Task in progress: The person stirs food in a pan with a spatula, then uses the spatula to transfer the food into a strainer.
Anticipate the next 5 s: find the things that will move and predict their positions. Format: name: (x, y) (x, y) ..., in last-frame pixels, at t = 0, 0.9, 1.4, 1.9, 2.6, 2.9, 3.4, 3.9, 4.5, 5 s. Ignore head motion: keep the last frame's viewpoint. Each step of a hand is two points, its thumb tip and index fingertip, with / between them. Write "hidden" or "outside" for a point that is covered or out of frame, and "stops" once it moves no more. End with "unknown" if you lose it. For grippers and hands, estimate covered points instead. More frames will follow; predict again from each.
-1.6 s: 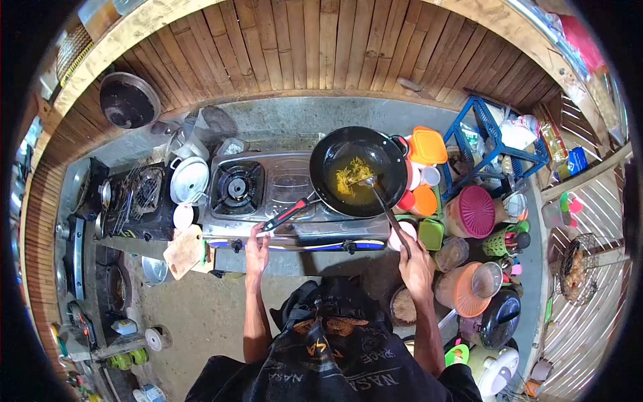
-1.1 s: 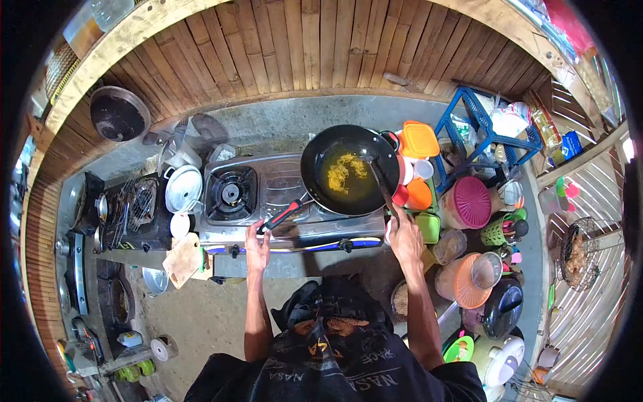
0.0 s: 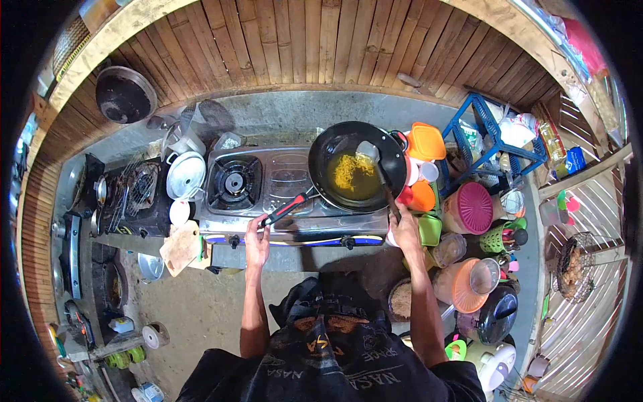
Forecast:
metal spatula with dark handle: (383, 179) (367, 201) (360, 200) (371, 194) (373, 180) (372, 190) (372, 203) (366, 198) (369, 189) (369, 200)
right hand: (393, 211)/(400, 196) (383, 225)/(385, 215) (388, 214)/(384, 209) (398, 212)/(392, 210) (396, 220)/(395, 201) (397, 227)/(391, 206) (396, 240)/(393, 223) (392, 231)/(388, 215) (387, 228)/(384, 208) (392, 238)/(390, 219)

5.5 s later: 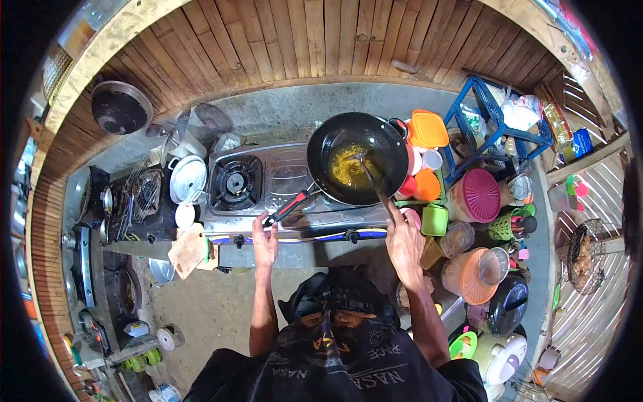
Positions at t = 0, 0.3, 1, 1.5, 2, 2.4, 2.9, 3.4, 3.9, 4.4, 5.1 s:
metal spatula with dark handle: (375, 183) (372, 182) (374, 179) (382, 207) (364, 181) (385, 198) (376, 183) (385, 200) (391, 175) (387, 183) (391, 197)
right hand: (392, 219)/(394, 200) (388, 214)/(390, 197) (391, 212)/(392, 196) (405, 244)/(403, 226) (384, 211)/(383, 195) (409, 233)/(406, 217) (392, 216)/(393, 199) (406, 238)/(406, 221) (400, 206)/(404, 191) (394, 220)/(400, 204) (405, 235)/(408, 218)

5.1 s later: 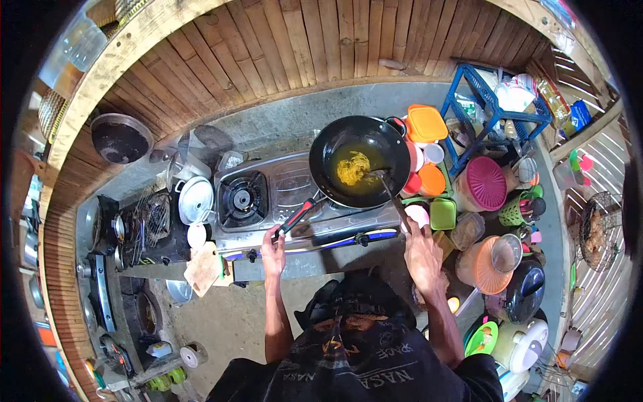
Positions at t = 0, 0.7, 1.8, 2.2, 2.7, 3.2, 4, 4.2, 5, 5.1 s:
metal spatula with dark handle: (393, 197) (394, 199) (378, 197) (370, 182) (389, 195) (380, 181) (385, 186) (389, 177) (380, 180) (380, 185)
right hand: (411, 233)/(412, 216) (419, 230)/(415, 214) (405, 231)/(401, 213) (393, 212)/(389, 195) (419, 229)/(414, 214) (402, 215)/(400, 199) (411, 221)/(408, 207) (409, 211)/(407, 195) (400, 210)/(398, 194) (402, 218)/(399, 203)

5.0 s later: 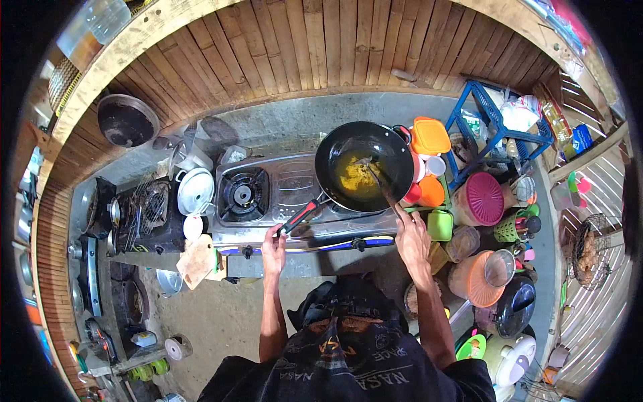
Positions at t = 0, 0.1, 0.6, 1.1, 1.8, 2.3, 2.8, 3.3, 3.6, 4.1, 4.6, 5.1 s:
metal spatula with dark handle: (384, 187) (383, 191) (381, 182) (388, 196) (393, 201) (390, 189) (395, 207) (395, 205) (390, 198) (388, 196) (387, 197) (380, 198)
right hand: (401, 218)/(401, 202) (402, 226)/(401, 210) (399, 213)/(398, 198) (410, 231)/(408, 216) (423, 239)/(418, 223) (408, 227)/(407, 212) (417, 244)/(415, 228) (413, 240)/(413, 225) (407, 233)/(408, 218) (406, 232)/(406, 216) (407, 235)/(405, 215) (397, 233)/(395, 211)

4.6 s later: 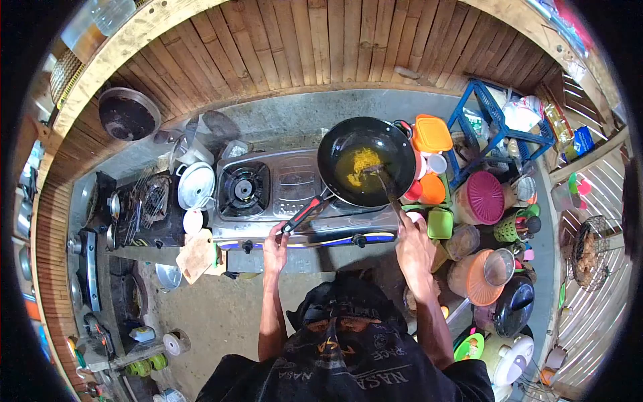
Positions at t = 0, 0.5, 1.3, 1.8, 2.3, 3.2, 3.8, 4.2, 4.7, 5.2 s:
metal spatula with dark handle: (389, 193) (381, 194) (387, 181) (392, 193) (390, 174) (392, 183) (394, 193) (384, 187) (399, 187) (405, 187)
right hand: (408, 231)/(406, 211) (398, 229)/(396, 207) (399, 215)/(400, 194) (412, 239)/(410, 213) (402, 210)/(402, 192) (413, 222)/(410, 203) (417, 227)/(415, 211) (405, 223)/(397, 200) (420, 219)/(417, 202) (423, 216)/(421, 198)

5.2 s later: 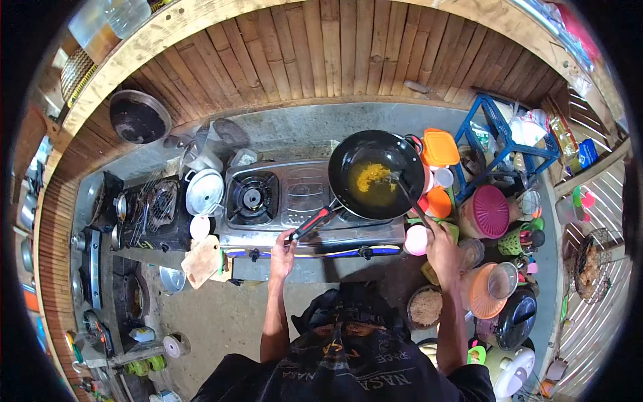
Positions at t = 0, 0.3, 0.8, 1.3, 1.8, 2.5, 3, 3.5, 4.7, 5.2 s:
metal spatula with dark handle: (412, 201) (404, 188) (393, 211) (388, 194) (403, 197) (385, 199) (384, 203) (388, 219) stops
wire mesh strainer with long handle: (500, 282) (500, 282) (500, 282) (500, 282) (500, 282) (500, 282) (500, 282) (500, 282) (494, 269) (366, 174)
left hand: (295, 238)/(292, 228) (296, 239)/(293, 228) (297, 239)/(293, 229) (297, 237)/(292, 229) (295, 237)/(290, 228) (297, 242)/(289, 231) (329, 262)/(326, 267) (369, 293)/(357, 294) (461, 301)/(459, 302) (344, 241)/(348, 241)
right hand: (430, 230)/(428, 213) (417, 217)/(417, 204) (417, 248)/(416, 233) (407, 223)/(404, 206) (415, 232)/(416, 219) (390, 239)/(394, 225) (389, 237)/(396, 222) (458, 293)/(469, 289) (454, 315)/(450, 311) (386, 245)/(404, 237)

